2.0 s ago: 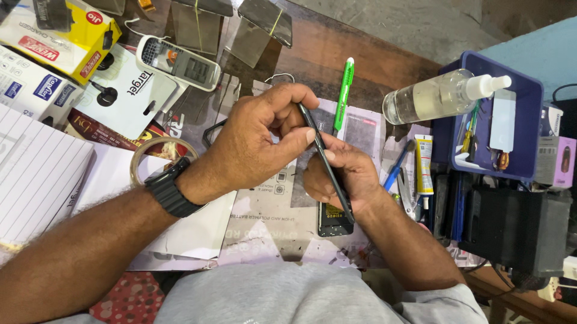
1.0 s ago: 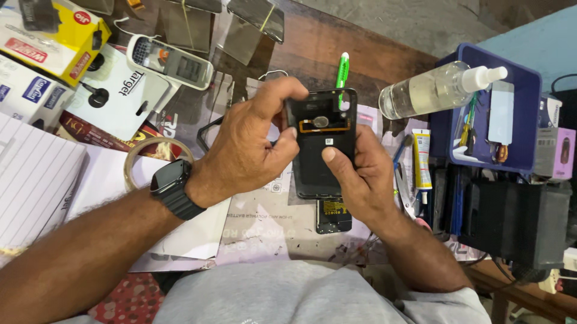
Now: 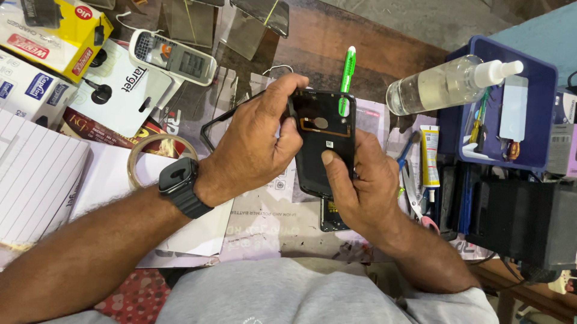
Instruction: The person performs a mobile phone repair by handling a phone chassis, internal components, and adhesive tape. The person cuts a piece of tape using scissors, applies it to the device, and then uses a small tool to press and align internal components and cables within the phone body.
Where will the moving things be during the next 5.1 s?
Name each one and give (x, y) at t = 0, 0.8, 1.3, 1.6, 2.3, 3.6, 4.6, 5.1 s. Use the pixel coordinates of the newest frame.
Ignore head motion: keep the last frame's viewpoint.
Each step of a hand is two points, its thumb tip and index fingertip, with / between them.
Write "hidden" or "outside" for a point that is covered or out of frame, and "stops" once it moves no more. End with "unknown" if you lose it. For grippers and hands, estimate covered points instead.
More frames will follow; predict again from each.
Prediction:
black phone back cover with orange flex cable: (325, 144) (322, 136) (305, 123) (306, 117) (299, 110) (300, 166) (312, 170) (313, 163)
left hand: (289, 124)/(298, 80) (292, 126)/(300, 81) (277, 115)/(269, 125) (268, 98)/(271, 102) (269, 96)/(257, 77) (290, 138)/(295, 132) (310, 152)/(304, 149) (302, 145)/(300, 145)
right hand: (328, 154)/(336, 133) (331, 150)/(341, 127) (385, 141)/(387, 131) (365, 172)/(367, 166) (306, 188)/(301, 176) (334, 180)/(337, 177) (320, 152)/(320, 143) (320, 152)/(326, 142)

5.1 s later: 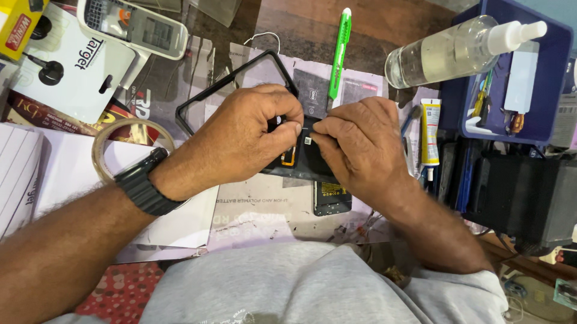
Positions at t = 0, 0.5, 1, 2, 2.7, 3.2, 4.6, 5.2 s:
black phone back cover with orange flex cable: (307, 149) (305, 152) (307, 152) (305, 155) (301, 159) (300, 163) (308, 175) (307, 179)
left hand: (294, 129)/(292, 129) (296, 131)/(292, 132) (293, 127)/(298, 110) (297, 129)/(295, 118) (291, 130)/(294, 123) (297, 130)/(290, 126) (283, 131)/(291, 137) (285, 133)/(291, 141)
right hand: (314, 136)/(321, 125) (311, 138)/(316, 128) (317, 134)/(327, 136) (313, 131)/(321, 137) (309, 133)/(320, 142) (305, 135)/(319, 142) (307, 146)/(315, 144) (305, 152)/(310, 148)

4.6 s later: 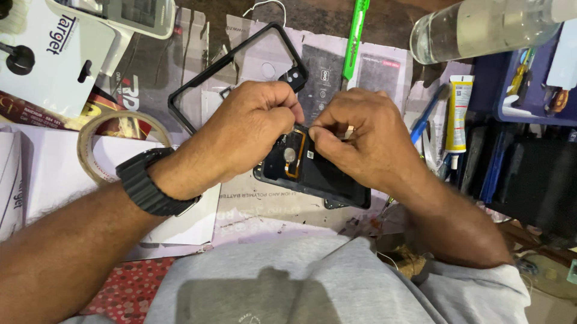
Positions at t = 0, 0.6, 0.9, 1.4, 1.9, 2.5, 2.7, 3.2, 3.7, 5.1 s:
black phone back cover with orange flex cable: (314, 168) (312, 172) (309, 172) (304, 176) (301, 168) (303, 167) (304, 177) (303, 180) (305, 129) (282, 125)
left hand: (288, 120)/(297, 126) (290, 121)/(296, 131) (296, 126)/(293, 132) (295, 136)/(291, 137) (286, 128)/(282, 132) (290, 125)/(286, 133) (290, 136)/(286, 139) (294, 121)/(291, 140) (305, 122)/(325, 100) (299, 105)/(314, 95)
right hand: (314, 136)/(322, 134) (312, 143)/(317, 138) (311, 144)/(315, 137) (311, 146)/(316, 136) (313, 151)/(320, 144) (309, 148)/(316, 139) (308, 150)/(309, 142) (319, 155)/(314, 151) (322, 129)/(318, 128) (339, 113)/(327, 101)

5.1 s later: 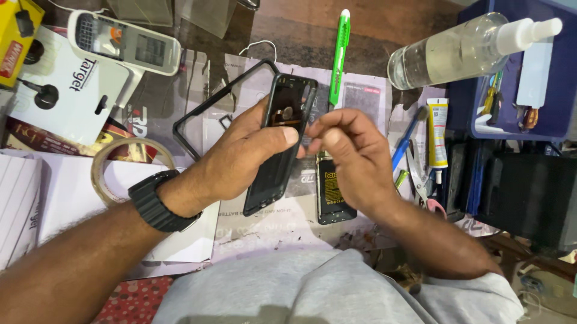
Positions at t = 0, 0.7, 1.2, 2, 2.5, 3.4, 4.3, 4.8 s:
black phone back cover with orange flex cable: (278, 148) (309, 132) (247, 151) (267, 128) (276, 136) (303, 159) (306, 167) (315, 172)
tiny thin dark phone side button: hidden hidden hidden (317, 156) (322, 145) (334, 139) (327, 148) (324, 148)
left hand: (292, 131)/(306, 121) (329, 186)/(309, 84) (264, 85)/(277, 108) (282, 114)/(288, 116) (274, 100)/(304, 132) (293, 160)/(315, 101) (295, 184)/(315, 116) (298, 202)/(322, 121)
right hand: (329, 135)/(318, 124) (345, 118)/(309, 108) (317, 151)/(318, 147) (322, 162)/(326, 151) (331, 151)/(324, 138) (340, 147)/(339, 126) (338, 154)/(340, 145) (329, 156)/(351, 126)

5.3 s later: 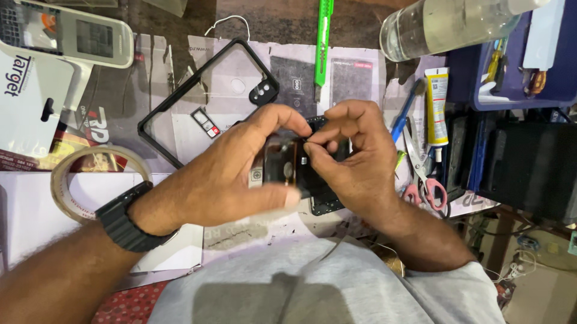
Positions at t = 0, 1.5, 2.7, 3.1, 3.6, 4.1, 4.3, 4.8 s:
black phone back cover with orange flex cable: (305, 167) (304, 167) (313, 160) (311, 157) (303, 162) (304, 164) (304, 166) (304, 171)
left hand: (290, 186)/(303, 126) (284, 145)/(287, 147) (293, 150)/(296, 147) (293, 153)/(298, 139) (288, 143)/(287, 135) (278, 143)/(286, 135) (274, 143)/(286, 134) (282, 143)/(285, 142)
right hand: (310, 147)/(333, 113) (297, 155)/(303, 146) (302, 153)/(305, 152) (307, 154)/(312, 153) (312, 153)/(317, 147) (303, 147)/(309, 140) (303, 147)/(311, 142) (303, 151)/(309, 146)

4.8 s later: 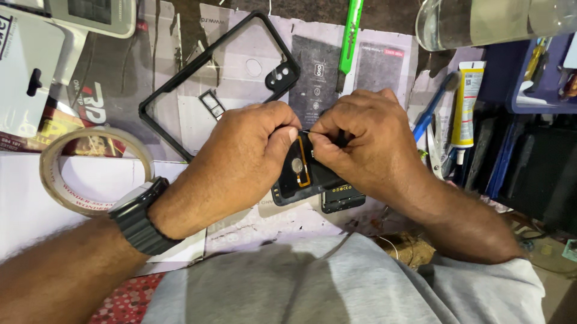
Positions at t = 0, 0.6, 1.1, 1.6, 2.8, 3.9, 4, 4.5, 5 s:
black phone back cover with orange flex cable: (314, 164) (316, 167) (319, 172) (318, 176) (312, 187) (303, 188) stops
tiny thin dark phone side button: (306, 131) (305, 133) (307, 140) (305, 143) (304, 150) hidden hidden hidden hidden
left hand: (292, 131)/(295, 131) (292, 131)/(293, 136) (292, 131)/(289, 141) (291, 135)/(290, 147) (295, 151)/(290, 153) (285, 156)/(276, 158) stops
right hand: (314, 141)/(321, 137) (312, 143)/(321, 141) (318, 146)/(322, 144) (313, 150)/(326, 153) (310, 158)/(324, 161) (305, 166)/(302, 149) (305, 165)/(304, 150) (307, 163)/(310, 155) (308, 162)/(308, 153)

